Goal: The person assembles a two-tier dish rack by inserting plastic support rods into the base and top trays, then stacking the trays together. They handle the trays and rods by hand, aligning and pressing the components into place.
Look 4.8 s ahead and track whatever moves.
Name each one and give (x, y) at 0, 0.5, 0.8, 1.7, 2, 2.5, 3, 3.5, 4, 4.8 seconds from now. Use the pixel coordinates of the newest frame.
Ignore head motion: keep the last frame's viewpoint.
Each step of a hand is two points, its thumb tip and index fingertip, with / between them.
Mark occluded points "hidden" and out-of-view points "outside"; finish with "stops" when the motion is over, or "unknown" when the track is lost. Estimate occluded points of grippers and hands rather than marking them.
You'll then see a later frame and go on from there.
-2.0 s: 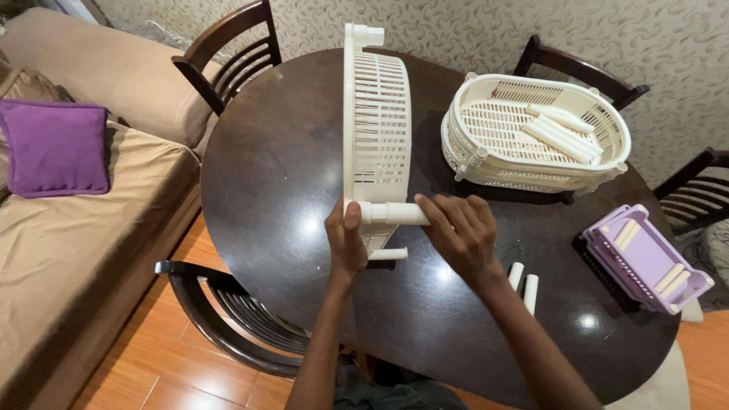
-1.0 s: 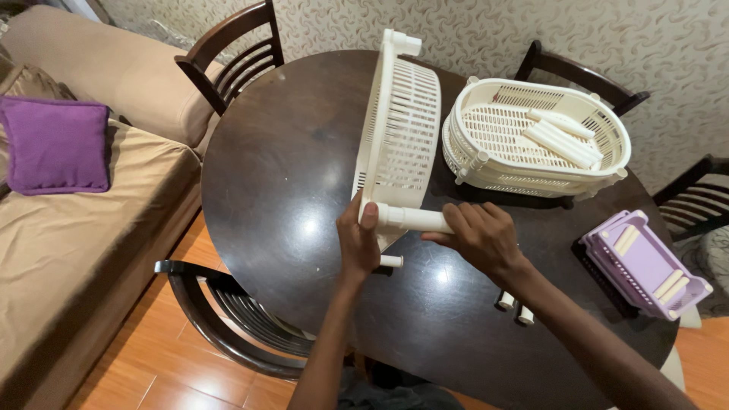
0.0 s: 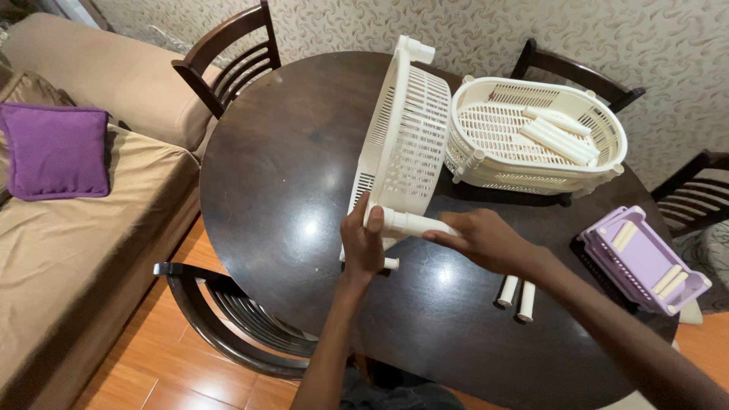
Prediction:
white oval slotted tray: (401, 150) (396, 150) (395, 149) (383, 147) (393, 147) (390, 141) (402, 146) (394, 141) (401, 147) (394, 145)
short white plastic leg: (433, 229) (434, 220) (422, 219) (415, 214) (418, 219) (432, 208) (433, 216) (427, 206) (422, 222) (421, 215)
left hand: (375, 209)/(386, 194) (379, 205)/(383, 191) (370, 202)/(379, 189) (351, 149)/(390, 166) (353, 157)/(396, 178) (366, 153)/(400, 177) (379, 157)/(410, 175) (369, 149)/(399, 171) (370, 159)/(402, 183) (363, 168)/(394, 178)
right hand: (430, 236)/(449, 241) (424, 234)/(454, 215) (421, 223)/(441, 220) (408, 202)/(439, 213) (417, 238)/(431, 222) (436, 205)/(459, 204) (436, 233)/(442, 222) (433, 193)/(450, 203) (421, 232)/(433, 226) (419, 237)/(422, 218)

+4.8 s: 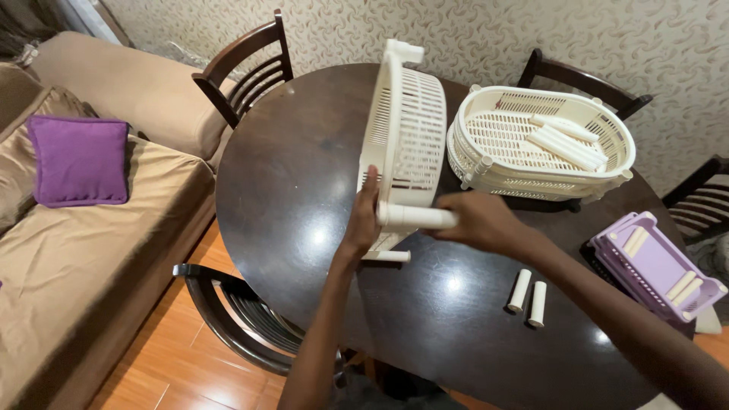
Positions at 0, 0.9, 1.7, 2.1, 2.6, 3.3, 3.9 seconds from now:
white oval slotted tray: (406, 150) (372, 197) (360, 185) (360, 184) (367, 186) (364, 190) (367, 193)
short white plastic leg: (433, 219) (396, 289) (405, 274) (403, 274) (406, 271) (397, 281) (395, 283)
short white plastic leg: (519, 290) (519, 290) (533, 280) (520, 259) (521, 218) (410, 248) (395, 251)
left hand: (376, 172)/(406, 183) (382, 180)/(378, 180) (363, 259)/(360, 257) (361, 259)/(358, 255) (373, 261)/(361, 253) (353, 252)/(365, 262) (354, 253)/(367, 263)
right hand: (431, 239)/(434, 221) (414, 291)/(413, 272) (509, 288)/(529, 300) (495, 269)/(497, 277) (491, 229)/(493, 228) (403, 263)/(415, 259) (398, 267)/(411, 263)

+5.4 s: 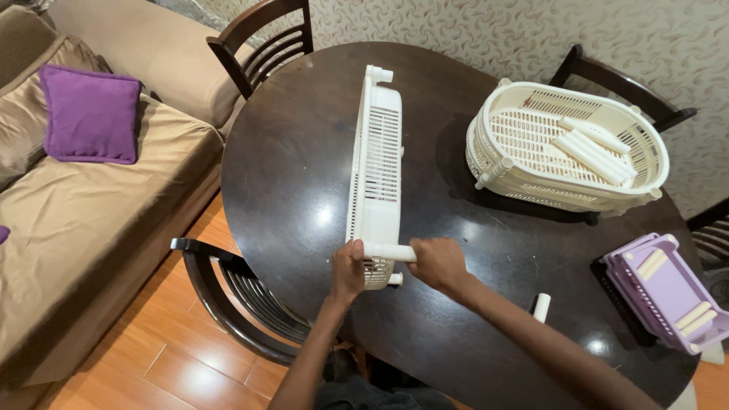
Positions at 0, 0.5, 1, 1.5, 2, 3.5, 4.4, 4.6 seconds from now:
white oval slotted tray: (377, 182) (379, 179) (380, 178) (387, 179) (388, 179) (389, 177) (391, 183) (389, 191)
short white plastic leg: (399, 253) (405, 250) (410, 252) (403, 249) (406, 252) (405, 250) (407, 263) (402, 293)
left hand: (360, 242)/(370, 255) (362, 240)/(371, 251) (367, 243)/(377, 250) (364, 237)/(370, 250) (369, 242)/(378, 250) (367, 236)/(376, 245) (368, 198)/(379, 203) (395, 145)/(392, 149)
right hand: (412, 258)/(419, 257) (416, 256)/(427, 246) (423, 261)/(424, 259) (420, 247)/(428, 248) (414, 274)/(423, 275) (415, 255)/(423, 252) (424, 266)/(430, 266) (420, 284)/(426, 284)

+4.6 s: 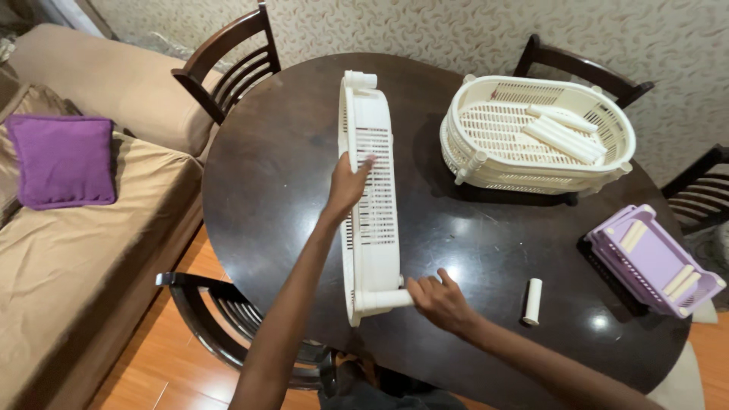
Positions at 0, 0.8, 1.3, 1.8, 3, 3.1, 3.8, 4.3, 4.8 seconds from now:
white oval slotted tray: (370, 199) (372, 172) (385, 180) (405, 179) (354, 164) (353, 164) (370, 168) stops
short white plastic leg: (395, 298) (399, 293) (392, 299) (397, 290) (378, 279) (376, 279) (361, 295) stops
short white plastic leg: (533, 301) (533, 301) (539, 302) (501, 279) (405, 229) (396, 227) (397, 221) (398, 240) (389, 233)
left hand: (370, 155)/(368, 159) (370, 238)/(363, 231) (366, 279)/(360, 274) (386, 266)/(383, 255) (344, 257)/(343, 256) (345, 255)/(343, 255) (354, 182)/(369, 202) (355, 191)/(371, 188) (351, 189)/(366, 186)
right hand: (412, 288)/(418, 286) (437, 305)/(460, 281) (514, 310)/(540, 316) (495, 283)/(498, 283) (417, 230)/(424, 211) (416, 228)/(422, 206) (401, 231)/(434, 214) (400, 215)/(422, 248) (391, 237)/(429, 229)

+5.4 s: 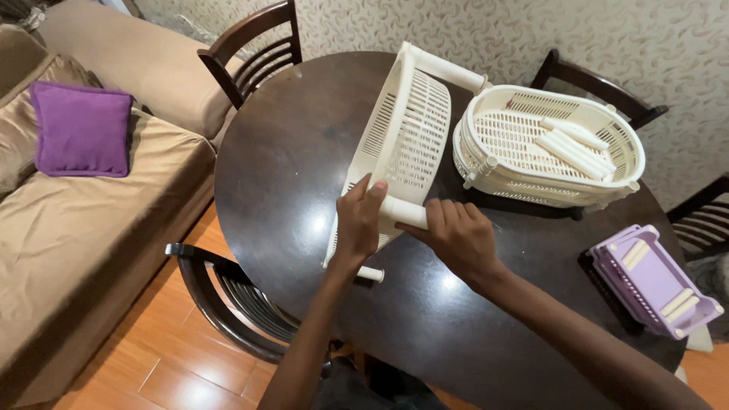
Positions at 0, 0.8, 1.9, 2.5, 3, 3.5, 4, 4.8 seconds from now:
white oval slotted tray: (399, 157) (407, 186) (404, 206) (403, 212) (407, 214) stops
short white plastic leg: (369, 273) (334, 258) (315, 216) (314, 234) (318, 242) hidden hidden hidden
short white plastic leg: (415, 216) (442, 254) (439, 294) (446, 299) (452, 303) hidden hidden hidden
left hand: (379, 183)/(390, 182) (439, 229)/(427, 215) (433, 270)/(431, 257) (314, 205)/(298, 184) (314, 197)/(313, 166) (316, 199)/(311, 167) (310, 203)/(306, 173) (544, 172)/(554, 160)
right hand: (400, 232)/(434, 223) (438, 258)/(438, 257) (443, 297)/(445, 287) (488, 259)/(490, 266) (498, 254)/(515, 238) (495, 255)/(512, 236) (488, 259)/(505, 245) (560, 170)/(567, 162)

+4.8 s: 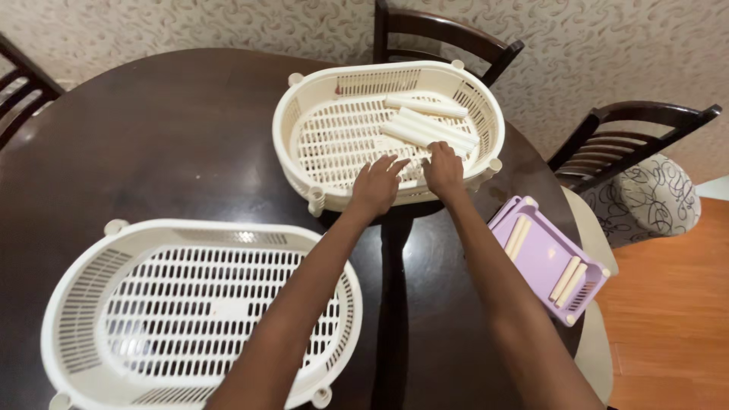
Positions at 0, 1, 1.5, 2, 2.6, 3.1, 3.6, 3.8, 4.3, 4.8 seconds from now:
long white plastic rod: (421, 140) (452, 182) (416, 294) (388, 376) (361, 385) (348, 400) (363, 375) (360, 372) stops
left hand: (398, 179)/(407, 160) (380, 210)/(360, 177) (346, 294)/(346, 265) (333, 394)/(336, 360) (335, 386)/(346, 365) (337, 386)/(346, 366) (334, 386)/(343, 367) (333, 387)/(343, 365) (331, 390)/(341, 368) (329, 384)/(339, 367)
right hand: (425, 162)/(430, 150) (454, 182)/(439, 184) (446, 297)/(436, 283) (392, 376)/(400, 354) (359, 389)/(365, 366) (351, 408)/(346, 383) (353, 384)/(368, 353) (357, 388)/(351, 360) (354, 384)/(360, 348) (346, 379)/(359, 357)

